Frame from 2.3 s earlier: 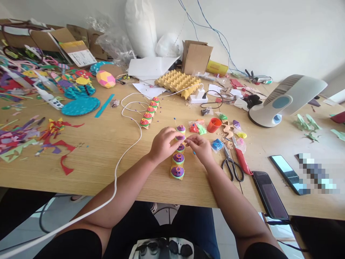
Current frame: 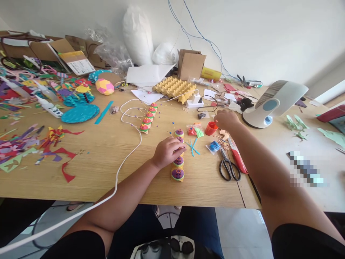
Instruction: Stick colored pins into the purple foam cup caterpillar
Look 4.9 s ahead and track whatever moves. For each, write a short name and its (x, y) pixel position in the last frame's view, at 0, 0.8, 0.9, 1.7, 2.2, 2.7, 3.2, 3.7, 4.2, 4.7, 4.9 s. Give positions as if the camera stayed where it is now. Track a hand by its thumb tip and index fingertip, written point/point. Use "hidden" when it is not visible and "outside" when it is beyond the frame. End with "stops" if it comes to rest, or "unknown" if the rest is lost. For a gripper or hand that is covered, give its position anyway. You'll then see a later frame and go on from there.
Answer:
left hand: (185, 150)/(185, 147) (182, 144)/(181, 146) (182, 144)/(180, 145) (180, 143)/(180, 142) (178, 142)/(179, 142) (178, 142)/(178, 143) (183, 147)/(182, 146) stops
right hand: (216, 123)/(216, 123) (190, 142)/(189, 144) (189, 144)/(188, 145) (187, 146)/(185, 147) (187, 146)/(185, 147) (188, 146)/(186, 148) (185, 147)/(183, 149) (191, 141)/(186, 143) stops

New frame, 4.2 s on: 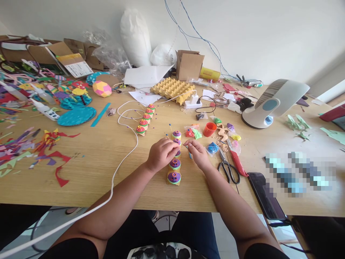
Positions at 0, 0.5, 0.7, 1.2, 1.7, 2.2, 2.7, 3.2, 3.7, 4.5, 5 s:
left hand: (178, 148)/(178, 148) (178, 148)/(179, 148) (178, 148)/(178, 148) (178, 149)/(179, 149) (180, 149)/(179, 148) (179, 150)/(181, 147) (181, 153)/(186, 149) (180, 153)/(182, 151) stops
right hand: (188, 143)/(184, 146) (187, 143)/(185, 146) (187, 143)/(185, 146) (216, 134)/(214, 138) (203, 134)/(202, 134) (185, 146)/(184, 147) (183, 152)/(183, 152) (183, 150)/(183, 152) (186, 146)/(187, 149) (184, 149)/(183, 151) (182, 153)/(184, 154)

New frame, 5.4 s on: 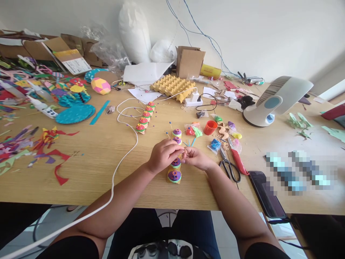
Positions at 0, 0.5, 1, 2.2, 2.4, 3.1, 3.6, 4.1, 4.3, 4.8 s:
left hand: (182, 150)/(183, 149) (182, 152)/(183, 150) (180, 147)/(181, 147) (184, 152)/(184, 152) (184, 153)/(184, 153) (184, 152)/(183, 153) (171, 137)/(171, 140) (180, 145)/(180, 147) (179, 142)/(181, 143) (181, 146)/(180, 147)
right hand: (181, 161)/(186, 158) (179, 161)/(185, 159) (181, 156)/(185, 156) (181, 159)/(185, 161) (180, 159)/(184, 161) (178, 163)/(182, 165) (189, 144)/(188, 147) (180, 154)/(181, 153) stops

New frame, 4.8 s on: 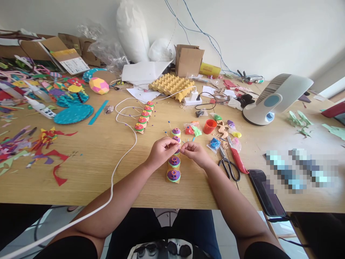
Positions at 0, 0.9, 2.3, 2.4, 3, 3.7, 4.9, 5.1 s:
thin toothpick pin: (180, 147) (180, 146) (179, 147) (179, 147) (179, 148) (180, 148) (184, 141) (184, 140)
left hand: (180, 145)/(179, 146) (178, 142)/(179, 145) (178, 142)/(179, 146) (179, 143)/(179, 147) (180, 145)/(179, 147) (180, 146)/(180, 147) (174, 141)/(174, 136) (173, 141)/(175, 137)
right hand: (180, 151)/(182, 151) (181, 150)/(182, 152) (180, 151)/(181, 152) (180, 152)/(181, 153) (180, 152)/(181, 153) (180, 152)/(181, 153) (187, 138)/(188, 139) (185, 138)/(186, 139)

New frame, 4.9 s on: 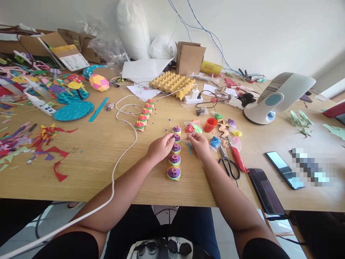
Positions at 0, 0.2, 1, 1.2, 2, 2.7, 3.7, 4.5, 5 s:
thin toothpick pin: (185, 139) (184, 138) (183, 139) (183, 139) (182, 140) (182, 139) (187, 135) (181, 154) (180, 151)
left hand: (174, 139)/(174, 134) (174, 138)/(175, 135) (174, 139)/(176, 137) (174, 139)/(176, 137) (175, 139)/(176, 137) (175, 140)/(176, 137) (174, 138)/(174, 136) (166, 138)/(170, 142) (168, 139)/(171, 144)
right hand: (187, 136)/(188, 137) (186, 136)/(187, 137) (185, 137)/(185, 138) (184, 138)/(185, 138) (184, 139)/(184, 140) (184, 139)/(184, 140) (191, 139)/(190, 136) (180, 155)/(186, 157) (179, 153)/(185, 155)

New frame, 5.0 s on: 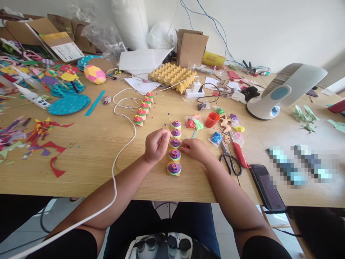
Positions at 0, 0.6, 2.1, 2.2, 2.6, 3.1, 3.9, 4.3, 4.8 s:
left hand: (168, 134)/(171, 139) (184, 146)/(185, 142) (177, 138)/(176, 138) (176, 137)/(175, 137) (176, 136)/(175, 136) (177, 137)/(176, 137) (179, 139)/(177, 138) (177, 135)/(176, 135) (181, 139)/(180, 139)
right hand: (180, 148)/(185, 151) (203, 124)/(186, 133) (213, 120)/(214, 117) (212, 122)/(214, 118) (211, 122)/(214, 117) (210, 124)/(213, 119) (218, 109)/(218, 110) (191, 133)/(191, 134) (185, 141)/(184, 142)

